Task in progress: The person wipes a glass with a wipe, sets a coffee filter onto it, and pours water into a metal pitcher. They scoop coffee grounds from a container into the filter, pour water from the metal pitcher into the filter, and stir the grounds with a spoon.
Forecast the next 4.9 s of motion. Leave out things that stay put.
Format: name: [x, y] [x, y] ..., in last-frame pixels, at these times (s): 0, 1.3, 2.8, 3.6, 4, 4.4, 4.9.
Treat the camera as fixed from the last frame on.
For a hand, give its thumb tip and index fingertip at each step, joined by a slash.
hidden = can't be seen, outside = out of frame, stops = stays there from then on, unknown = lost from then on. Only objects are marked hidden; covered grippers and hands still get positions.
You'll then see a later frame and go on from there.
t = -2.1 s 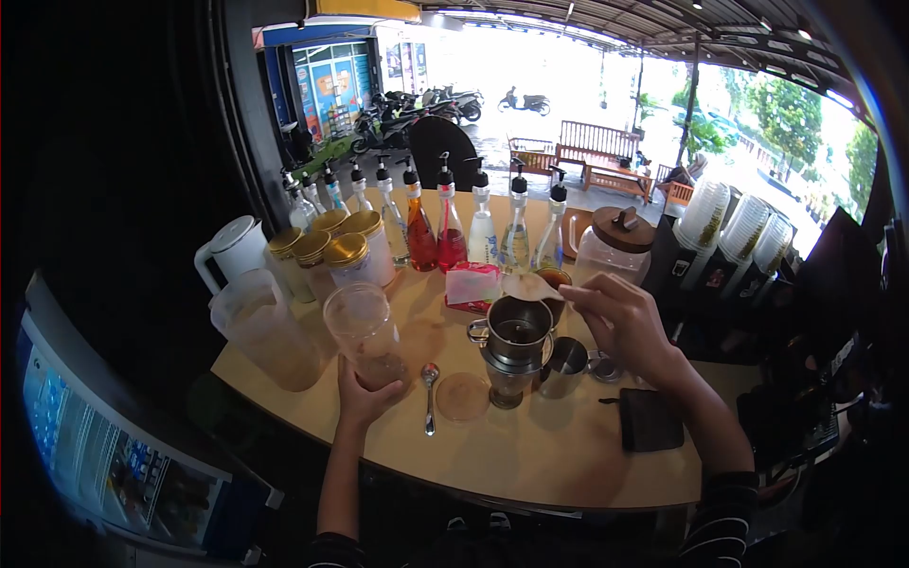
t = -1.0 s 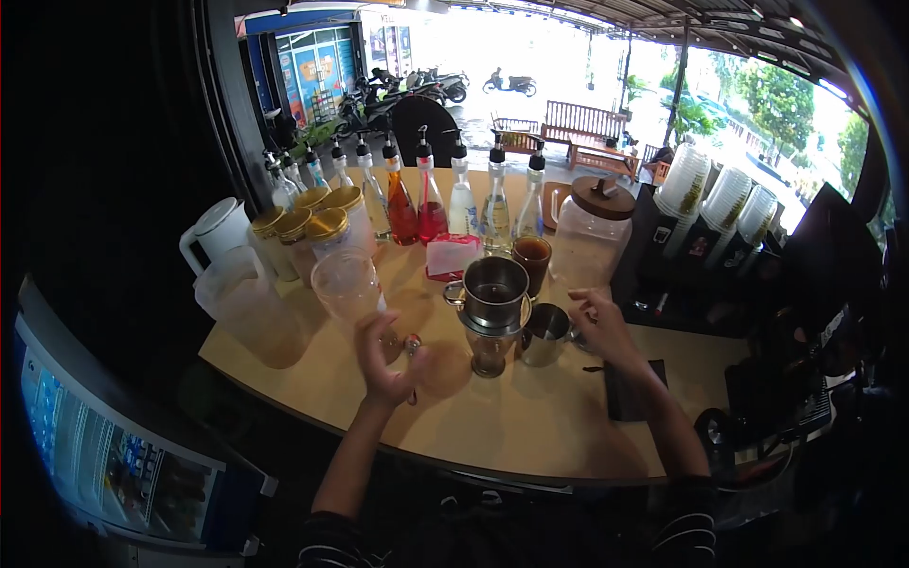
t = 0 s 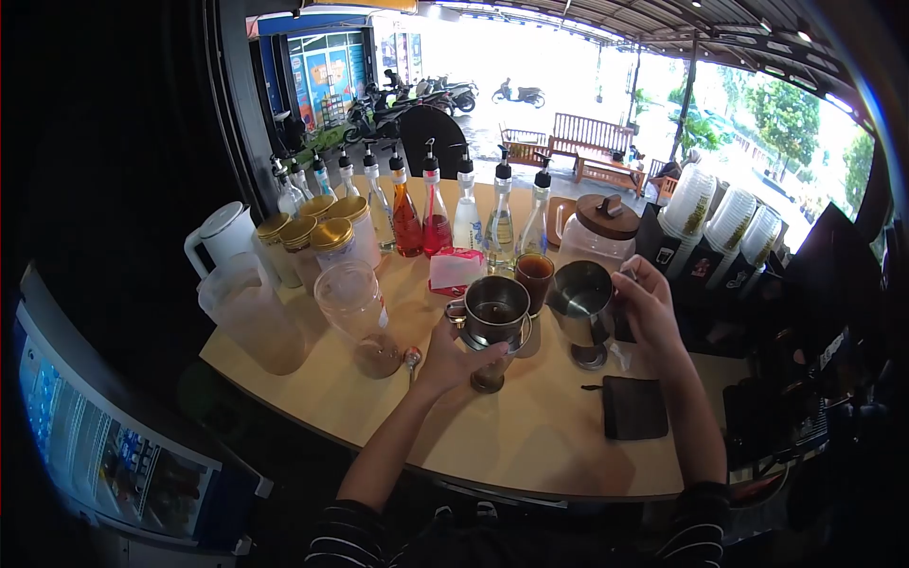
small steel pitcher: [584, 302] [549, 265] [571, 272] [545, 348] stops
metal spoon: [412, 366] [412, 366] [410, 388] [403, 341] [452, 315] [524, 286] [526, 295]
left hand: [506, 350]/[481, 303] [507, 350]/[484, 305] [417, 359]/[404, 350] [406, 344]/[401, 345] [452, 309]/[442, 312] [478, 311]/[468, 300] [511, 374]/[475, 325]
right hand: [615, 274]/[624, 278] [556, 233]/[571, 229] [593, 238]/[604, 245] [568, 330]/[577, 338] [560, 341]/[570, 311] [542, 329]/[535, 307] [528, 297]/[526, 287]

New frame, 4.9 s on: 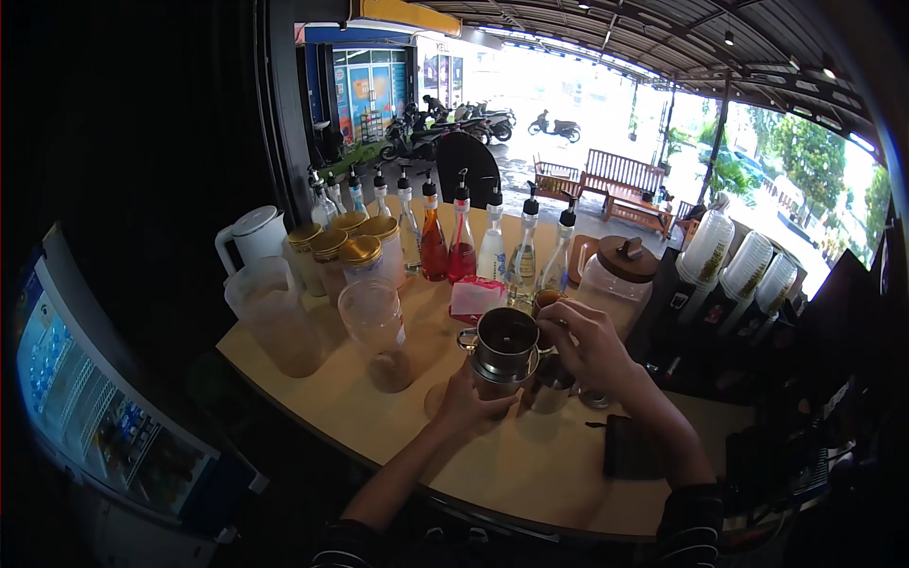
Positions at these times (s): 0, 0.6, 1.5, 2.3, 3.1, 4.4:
metal coffee filter: [506, 344] [506, 344] [494, 314] [488, 311] [484, 320] [474, 319]
metal spoon: [537, 329] [514, 318] [517, 311] [518, 318] [521, 305] [504, 297]
left hand: [517, 403]/[489, 354] [495, 408]/[470, 347] [500, 354]/[484, 287] [491, 351]/[477, 279] [485, 355]/[480, 286] [478, 354]/[477, 285]
right hand: [540, 331]/[539, 321] [524, 327]/[524, 317] [527, 331]/[519, 315] [528, 321]/[524, 315] [526, 310]/[519, 310] [510, 297]/[506, 304]

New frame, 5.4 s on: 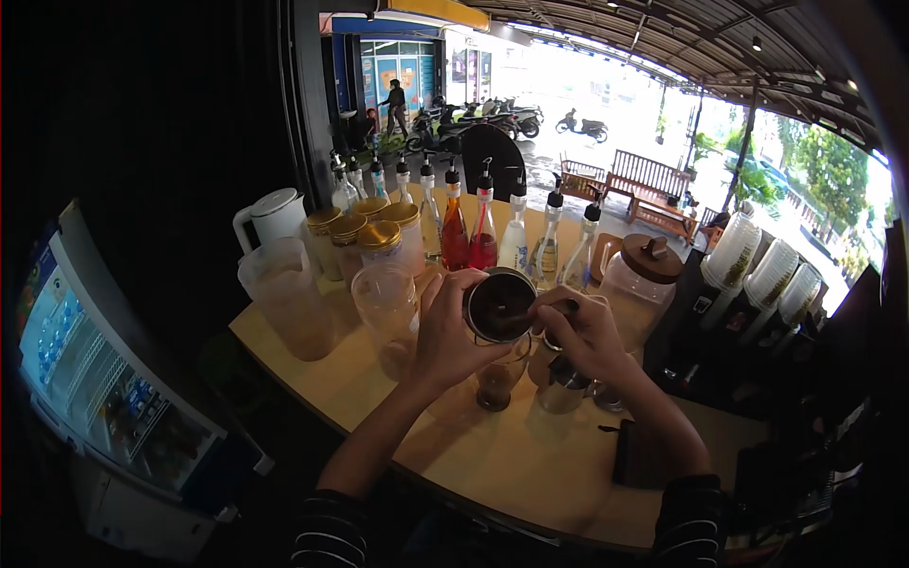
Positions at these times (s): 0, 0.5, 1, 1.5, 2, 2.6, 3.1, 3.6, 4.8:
metal coffee filter: [500, 307] [503, 310] [503, 307] [502, 306] [508, 309] [515, 315] [513, 320] [515, 313] [505, 306]
metal spoon: [531, 315] [541, 302] [540, 297] [536, 297] [532, 301] [533, 292] [521, 293] [535, 284] [539, 294]
left hand: [507, 341]/[484, 277] [503, 342]/[490, 281] [507, 340]/[490, 278] [503, 342]/[494, 275] [495, 343]/[513, 276] [504, 346]/[520, 279] [504, 350]/[507, 283] [511, 348]/[510, 279] [517, 339]/[483, 283]
right hand: [543, 307]/[535, 306] [547, 308]/[541, 309] [547, 294]/[540, 297] [543, 291]/[536, 292] [538, 288]/[535, 292] [537, 283]/[540, 276] [523, 301]/[529, 286] [530, 283]/[538, 281] [550, 291]/[545, 293]

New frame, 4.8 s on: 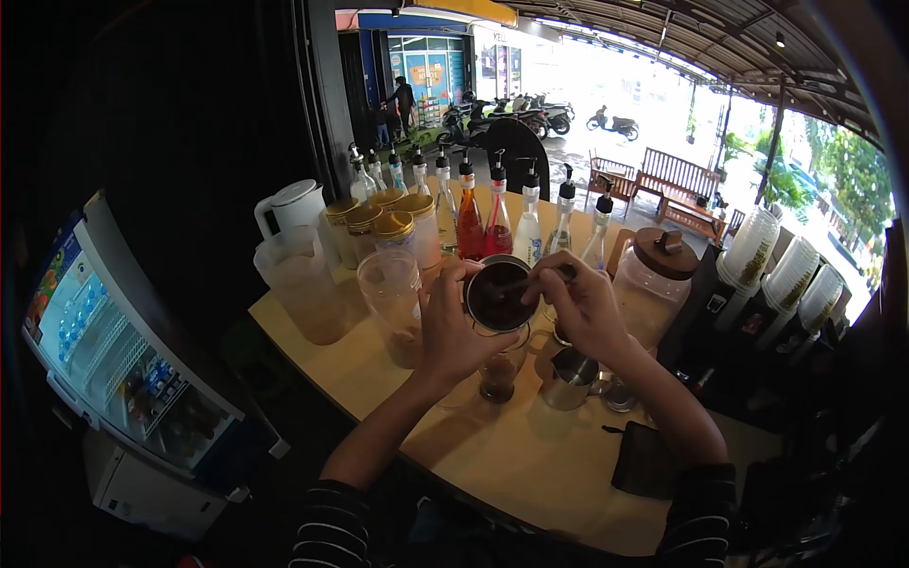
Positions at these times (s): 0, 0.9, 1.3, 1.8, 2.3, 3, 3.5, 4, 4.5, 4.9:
metal spoon: [530, 281] [527, 296] [527, 273] [539, 260] [545, 267] [520, 296] [510, 305] [501, 319] [496, 322] [497, 315]
left hand: [513, 328]/[477, 270] [493, 337]/[493, 268] [495, 337]/[498, 267] [501, 324]/[485, 257] [503, 325]/[481, 260] [508, 332]/[486, 264] [509, 328]/[482, 264] [520, 327]/[477, 264] [517, 328]/[470, 268] [518, 325]/[467, 270]
right hand: [540, 277]/[536, 281] [538, 276]/[531, 283] [521, 267]/[519, 267] [535, 256]/[532, 260] [539, 258]/[537, 261] [516, 294]/[520, 287] [517, 324]/[516, 311] [515, 337]/[513, 322] [510, 344]/[508, 327] [508, 350]/[504, 332]

